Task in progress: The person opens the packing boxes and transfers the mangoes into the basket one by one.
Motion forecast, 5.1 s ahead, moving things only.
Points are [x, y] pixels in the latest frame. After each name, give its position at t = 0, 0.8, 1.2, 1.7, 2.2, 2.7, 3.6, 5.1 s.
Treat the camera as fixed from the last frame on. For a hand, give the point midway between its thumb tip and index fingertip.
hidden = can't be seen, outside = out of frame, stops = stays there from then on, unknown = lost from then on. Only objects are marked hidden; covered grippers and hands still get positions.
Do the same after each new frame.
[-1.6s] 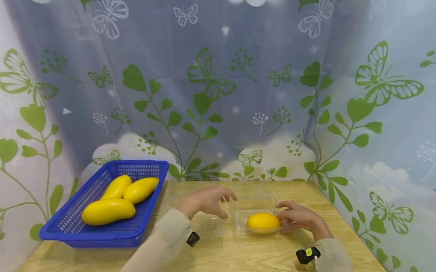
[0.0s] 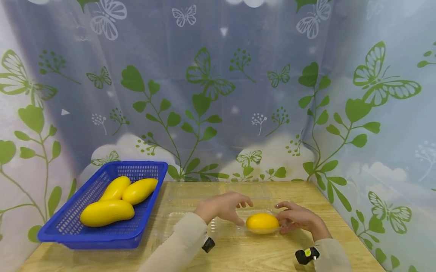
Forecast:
left hand: [248, 212] [254, 214] [258, 215] [260, 216] [264, 217] [266, 215] [264, 218] [260, 213]

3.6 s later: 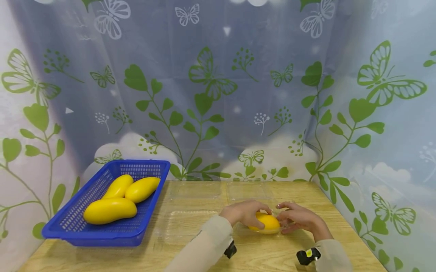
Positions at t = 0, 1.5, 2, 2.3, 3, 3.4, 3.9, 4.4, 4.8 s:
left hand: [266, 217] [262, 212] [266, 218] [267, 219] [263, 216] [261, 211] [260, 209] [267, 219] [266, 218]

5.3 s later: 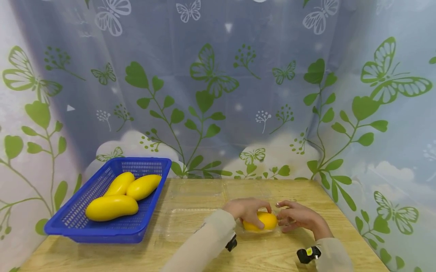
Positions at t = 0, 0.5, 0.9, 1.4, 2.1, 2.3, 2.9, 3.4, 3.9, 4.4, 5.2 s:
yellow mango: [260, 221] [256, 217] [254, 212] [247, 206] [233, 200] [229, 199] [224, 197] [220, 196] [212, 195] [203, 195] [194, 194]
left hand: [266, 217] [261, 211] [258, 206] [252, 200] [239, 195] [235, 193] [230, 192] [227, 191] [219, 190] [211, 190] [203, 188]

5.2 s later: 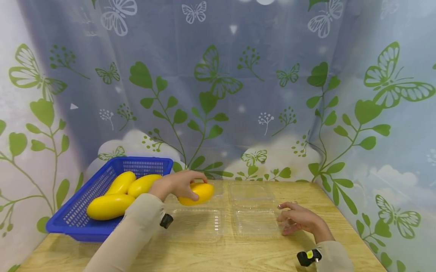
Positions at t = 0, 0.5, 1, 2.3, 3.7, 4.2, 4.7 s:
yellow mango: [196, 194] [189, 193] [183, 194] [158, 192] [139, 196] [140, 198] [139, 203]
left hand: [204, 189] [199, 187] [193, 188] [170, 187] [152, 189] [153, 192] [152, 196]

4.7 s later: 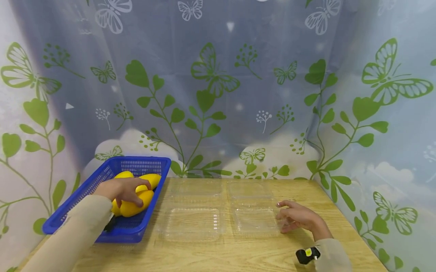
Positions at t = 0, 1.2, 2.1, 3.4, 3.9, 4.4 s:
yellow mango: [137, 203] [137, 207] [133, 215] stops
left hand: [150, 196] [150, 199] [147, 202] [158, 185] [176, 179] [185, 183]

